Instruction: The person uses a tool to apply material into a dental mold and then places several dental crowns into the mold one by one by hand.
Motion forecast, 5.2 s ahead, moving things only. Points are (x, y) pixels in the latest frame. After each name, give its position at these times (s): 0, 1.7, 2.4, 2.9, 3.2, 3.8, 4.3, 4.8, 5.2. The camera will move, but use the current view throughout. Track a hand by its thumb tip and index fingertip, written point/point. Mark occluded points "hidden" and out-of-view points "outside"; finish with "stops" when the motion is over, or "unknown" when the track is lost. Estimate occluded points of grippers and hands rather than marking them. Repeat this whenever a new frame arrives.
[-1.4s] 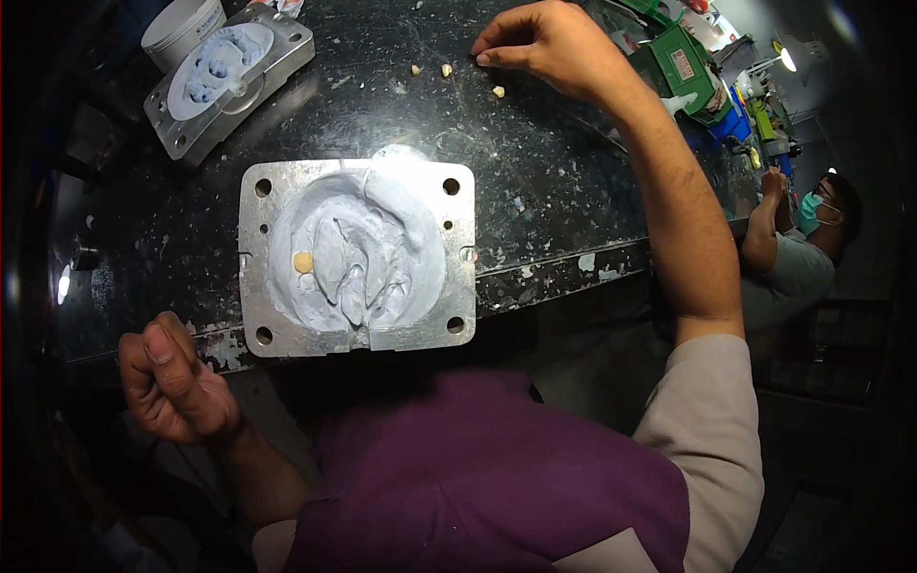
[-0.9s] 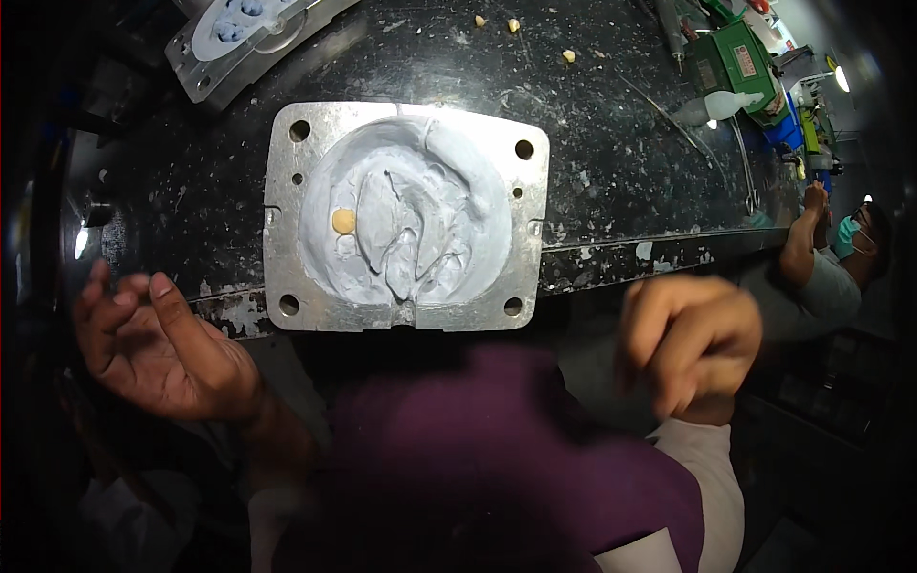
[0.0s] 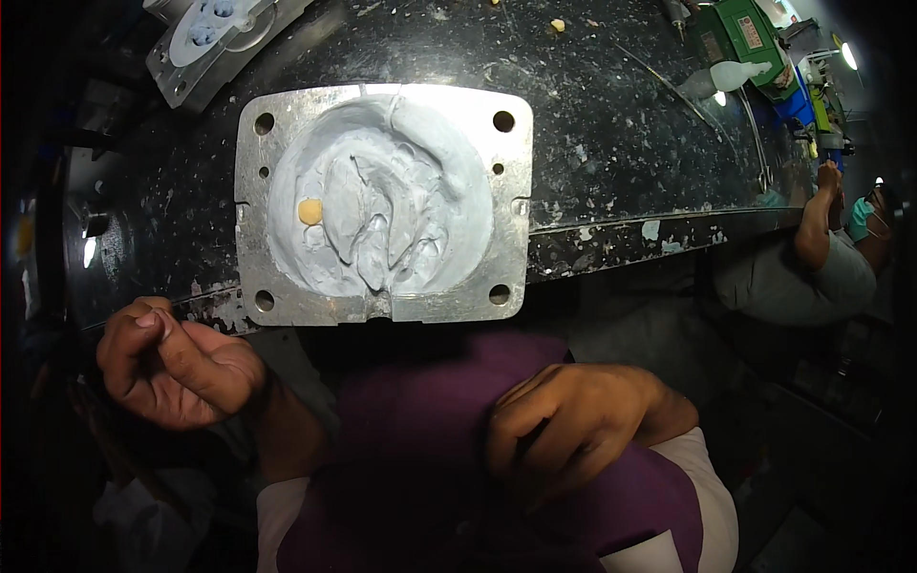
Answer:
metal dental flask with plaster mold: (383, 208) (403, 219) (428, 215) (430, 216) (430, 214) (430, 216) (434, 215) (438, 214) (433, 205)
small ivory dental crown: hidden (337, 188) (359, 174) (333, 188) (356, 175) (343, 184) (350, 179) (288, 218) (327, 185)
left hand: (152, 322)/(133, 310) (399, 369)/(253, 177) (405, 371)/(266, 183) stops
right hand: (537, 495)/(533, 496) (385, 170)/(342, 145) (386, 137)/(337, 138) (348, 170)/(309, 140) (383, 158)/(344, 124) (371, 166)/(324, 146) (373, 169)/(340, 141) (294, 196)/(241, 181) (391, 112)/(342, 104)

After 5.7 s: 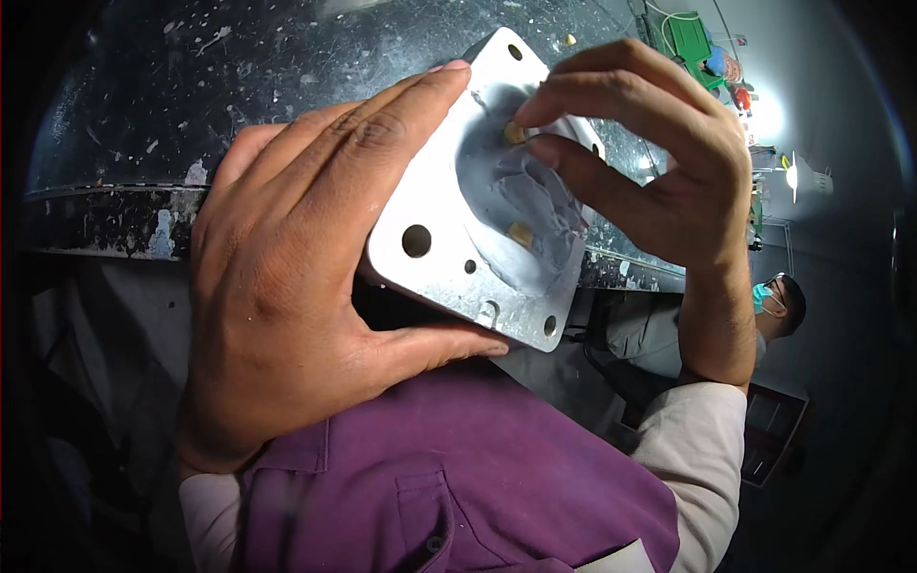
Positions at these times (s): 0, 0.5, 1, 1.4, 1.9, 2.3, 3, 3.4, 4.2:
metal dental flask with plaster mold: (494, 192) (493, 191) (474, 176) (470, 172) (437, 165) (457, 179) (491, 188) (477, 189) (495, 190)
small ivory dental crown: (514, 132) (509, 135) (693, 141) (642, 230) (645, 225) (625, 197) (608, 197) (608, 198) (526, 134)
left hand: (449, 343)/(461, 83) (444, 353)/(455, 83) (421, 353)/(403, 66) (488, 357)/(370, 39) (452, 353)/(341, 24) (476, 357)/(344, 42) (482, 360)/(369, 49) (405, 355)/(412, 58) (423, 349)/(444, 89)
right hand: (550, 140)/(532, 106) (522, 140)/(515, 102) (700, 169)/(699, 136) (655, 235)/(654, 223) (647, 229)/(647, 218) (632, 203)/(635, 190) (620, 202)/(628, 195) (622, 201)/(628, 196) (555, 142)/(549, 107)

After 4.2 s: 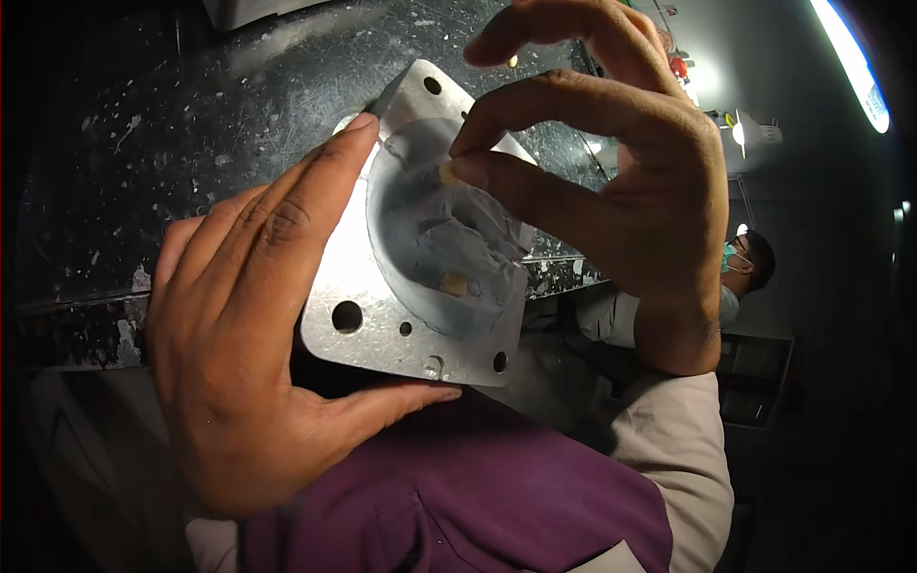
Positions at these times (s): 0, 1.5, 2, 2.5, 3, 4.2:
metal dental flask with plaster mold: (427, 236) (433, 240) (447, 214) (434, 210) (427, 215) (449, 220)
small ivory dental crown: (449, 173) (438, 179) (471, 151) (465, 154) (455, 161) (487, 170)
small ivory dental crown: (512, 60) (512, 60) (512, 60) (512, 60) (588, 95) (594, 215)
left hand: (392, 395)/(355, 148) (396, 386)/(373, 146) (386, 349)/(287, 85) (390, 352)/(254, 61) (354, 360)/(288, 62) (424, 359)/(284, 59)
right hand: (481, 175)/(468, 141) (482, 142)/(458, 115) (585, 79)/(580, 77) (541, 81)/(543, 70) (598, 98)/(594, 87) (607, 217)/(606, 206)

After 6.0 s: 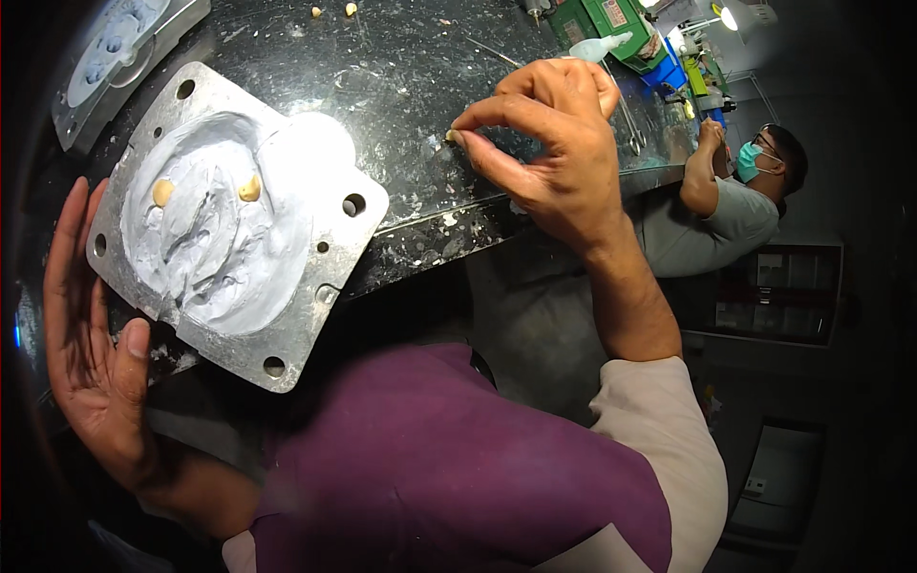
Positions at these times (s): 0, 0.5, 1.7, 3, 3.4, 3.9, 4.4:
metal dental flask with plaster mold: (226, 223) (230, 215) (185, 235) (215, 224) (220, 221) (222, 221) (215, 220)
small ivory dental crown: (251, 188) (276, 179) (231, 194) (269, 189) (268, 196) (270, 195) (261, 192)
small ivory dental crown: (451, 136) (467, 113) (155, 198) (171, 196) (173, 200) (177, 202) (168, 203)
small ivory dental crown: (350, 9) (350, 9) (350, 9) (350, 9) (350, 9) (344, 5) outside
left hand: (119, 316)/(73, 199) (319, 417)/(102, 147) (282, 382)/(70, 137) (273, 377)/(120, 177) (287, 386)/(144, 198) (296, 402)/(152, 203) (308, 413)/(123, 174)
right hand: (464, 137)/(472, 129) (484, 115)/(482, 96) (216, 152)/(187, 138) (159, 76)/(177, 35) outside (368, 2)/outside (519, 5)/outside

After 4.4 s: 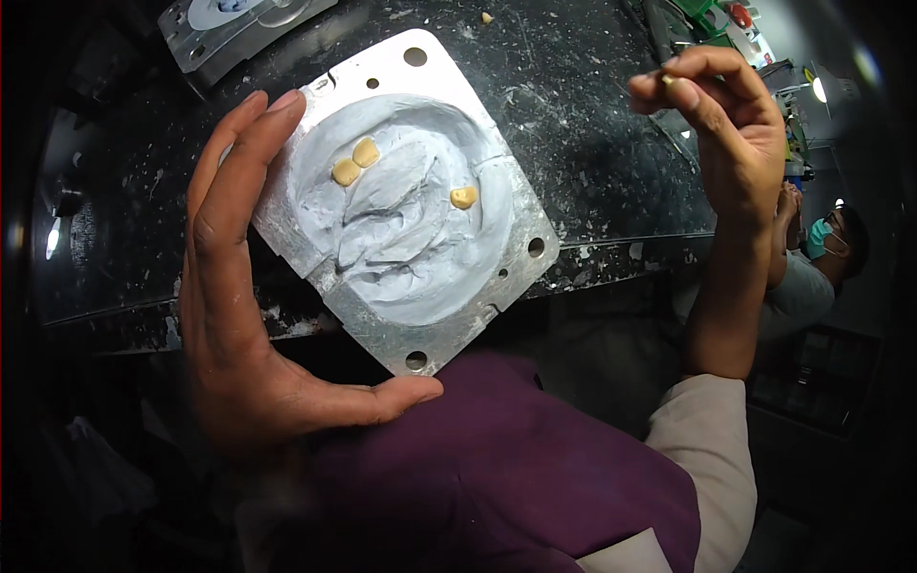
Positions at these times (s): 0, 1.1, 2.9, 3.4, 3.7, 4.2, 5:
metal dental flask with plaster mold: (401, 205) (387, 203) (407, 246) (408, 217) (410, 215) (396, 224) (403, 218)
small ivory dental crown: (463, 196) (461, 192) (442, 259) (416, 256) (419, 253) (406, 262) (416, 255)
small ivory dental crown: (345, 172) (348, 173) hidden (476, 178) (474, 174) (460, 182) (466, 177)
small ivory dental crown: (668, 82) (419, 267) hidden (303, 210) (330, 189) (292, 215) (344, 177)
left hand: (425, 392)/(308, 130) (428, 387)/(281, 104) (418, 356)/(241, 147) (318, 341)/(267, 120) (321, 341)/(270, 118) (312, 349)/(258, 128) (318, 344)/(265, 125)
right hand: (682, 85)/(668, 61) (451, 294)/(433, 263) (378, 210)/(327, 197) (359, 181)/(325, 162) (390, 148)/(339, 133) (355, 174)/(315, 157) (360, 128)/(343, 105)

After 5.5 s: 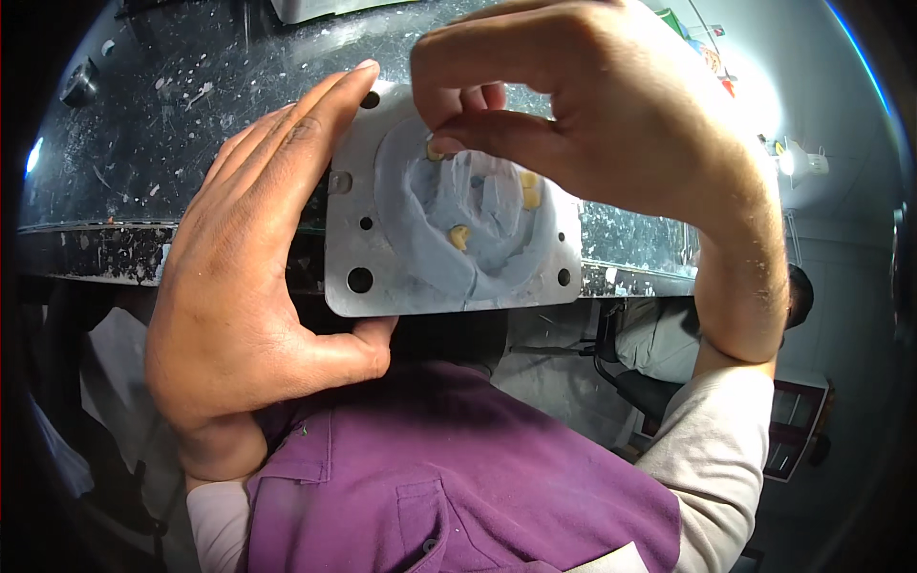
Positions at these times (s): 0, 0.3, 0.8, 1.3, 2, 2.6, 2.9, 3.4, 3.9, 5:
metal dental flask with plaster mold: (456, 202) (464, 205) (444, 205) (434, 201) (439, 211) (451, 212) (448, 214) (450, 205) (450, 202) (455, 207)
small ivory dental crown: (458, 236) (457, 235) (426, 234) (392, 234) (397, 238) (416, 238) (422, 241) (461, 241) stops
small ivory dental crown: (529, 179) (530, 182) (494, 174) (460, 168) (475, 172) (498, 175) (503, 177) hidden hidden hidden
small ivory dental crown: (434, 150) (438, 155) (663, 164) (625, 225) (587, 209) (588, 207) (555, 194) (450, 163) (443, 151) (440, 152)
left hand: (328, 312)/(367, 75) (333, 307)/(368, 73) (319, 302)/(348, 70) (405, 315)/(315, 68) (345, 301)/(336, 73) (357, 311)/(342, 73) (320, 304)/(339, 71) (311, 332)/(358, 82) (322, 324)/(371, 84) (316, 331)/(365, 89)
right hand: (468, 124)/(473, 107) (452, 138)/(414, 112) (670, 165)/(663, 157) (631, 228)/(634, 219) (594, 213)/(601, 204) (599, 203)/(599, 188) (604, 200)/(605, 184) (482, 162)/(476, 126) (468, 150)/(458, 114) (461, 142)/(450, 106)

